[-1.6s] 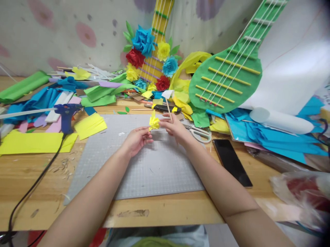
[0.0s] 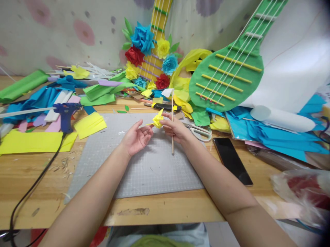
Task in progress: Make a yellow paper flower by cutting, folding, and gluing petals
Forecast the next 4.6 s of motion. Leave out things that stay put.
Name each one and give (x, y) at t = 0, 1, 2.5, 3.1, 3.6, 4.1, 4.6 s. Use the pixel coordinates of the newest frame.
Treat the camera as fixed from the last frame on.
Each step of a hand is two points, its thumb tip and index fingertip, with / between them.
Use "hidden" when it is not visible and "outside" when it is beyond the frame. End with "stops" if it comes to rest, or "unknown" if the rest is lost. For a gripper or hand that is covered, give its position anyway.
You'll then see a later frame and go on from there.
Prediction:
small yellow paper flower: (158, 120) (158, 122) (157, 124) (159, 124) (157, 124) (159, 126) (158, 128)
thin wooden stick: (172, 123) (173, 122) (169, 124) (168, 128) (168, 128) (168, 129) (167, 131)
left hand: (142, 122)/(152, 124) (157, 131)/(149, 126) (155, 129)/(148, 124) (156, 133)/(151, 124) (156, 132)/(152, 124) (151, 130)/(149, 127) (152, 131)/(148, 129)
right hand: (159, 121)/(161, 115) (160, 129)/(159, 111) (159, 130)/(159, 114) (159, 132)/(161, 118) (158, 131)/(160, 118) (159, 132)/(159, 119) (159, 131)/(157, 122)

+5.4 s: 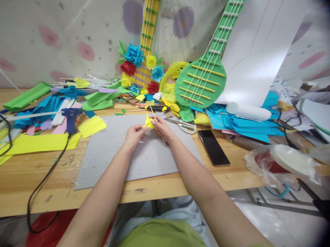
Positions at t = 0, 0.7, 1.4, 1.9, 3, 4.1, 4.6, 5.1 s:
small yellow paper flower: (149, 123) (138, 116) (137, 115) (133, 115) (135, 117) stops
thin wooden stick: (158, 126) (151, 128) stops
left hand: (150, 128)/(147, 128) (138, 124)/(136, 124) (138, 121)/(137, 123) (135, 121)/(134, 122) (136, 123)/(135, 123) (137, 123)/(135, 122) (137, 125)/(136, 123) (138, 124)/(130, 122)
right hand: (150, 121)/(150, 119) (147, 127)/(145, 129) (146, 129)/(144, 132) (146, 129)/(146, 130) (148, 127)/(147, 131) stops

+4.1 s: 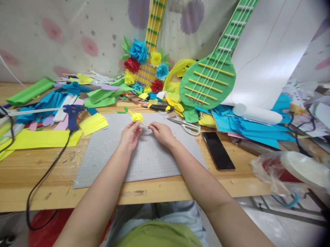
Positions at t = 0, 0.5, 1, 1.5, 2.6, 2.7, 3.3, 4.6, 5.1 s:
small yellow paper flower: (137, 117) (139, 117) (137, 118) (137, 118) (140, 119) (141, 118) (140, 121) (140, 122) (130, 120)
left hand: (140, 122)/(137, 121) (139, 124)/(138, 122) (141, 123)/(132, 121) (140, 124)/(128, 123) (139, 123)/(132, 121) (138, 123)/(134, 121) (134, 117)/(138, 120) (140, 123)/(138, 121) (131, 119)/(131, 119)
right hand: (150, 127)/(148, 129) (152, 126)/(150, 129) (151, 127)/(150, 130) (150, 128)/(148, 131) (150, 129)/(149, 131) (151, 129)/(150, 130) (152, 129)/(151, 132) (151, 130)/(150, 134) (156, 131)/(157, 134)

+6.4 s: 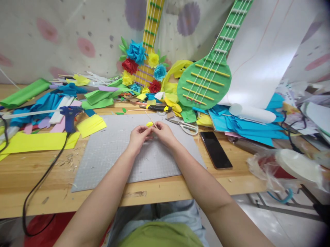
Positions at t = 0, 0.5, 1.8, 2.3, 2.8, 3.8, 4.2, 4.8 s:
small yellow paper flower: (150, 126) (151, 121) (155, 120) stops
thin wooden stick: (161, 134) (170, 132) (165, 126) (166, 129) (165, 130) (164, 130) stops
right hand: (151, 128)/(153, 129) (158, 118)/(161, 121) (156, 123)/(157, 118) (156, 122)/(160, 120) (157, 120)/(159, 121) (155, 121)/(160, 121) stops

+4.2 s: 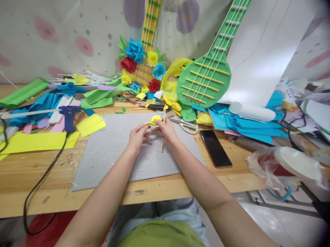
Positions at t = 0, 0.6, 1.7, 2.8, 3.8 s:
small yellow paper flower: (156, 120) (155, 120) (152, 121) (146, 113) (142, 116)
thin wooden stick: (163, 128) (164, 126) (162, 127) (155, 129) (153, 131)
left hand: (149, 126)/(149, 125) (147, 125)/(147, 126) (146, 124)/(140, 124) (141, 124)/(135, 117) (140, 122)/(133, 121)
right hand: (154, 119)/(159, 120) (153, 120)/(159, 120) (150, 121)/(157, 120) (151, 128)/(148, 130) (148, 129)/(149, 132)

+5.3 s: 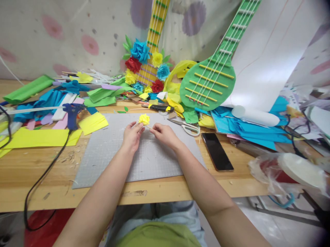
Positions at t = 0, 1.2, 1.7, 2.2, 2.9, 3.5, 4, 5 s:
small yellow paper flower: (144, 119) (143, 121) (142, 121) (142, 125) (143, 130) (144, 130) (144, 128) (142, 127)
thin wooden stick: (157, 132) (156, 133) (155, 132) (155, 132) (159, 131) (165, 131) (162, 128) (161, 129)
left hand: (142, 124)/(135, 122) (141, 124)/(134, 125) (141, 123)/(131, 123) (136, 121)/(132, 118) (144, 130)/(144, 129) (142, 129)/(144, 129) (143, 127)/(143, 121) (146, 132)/(143, 117)

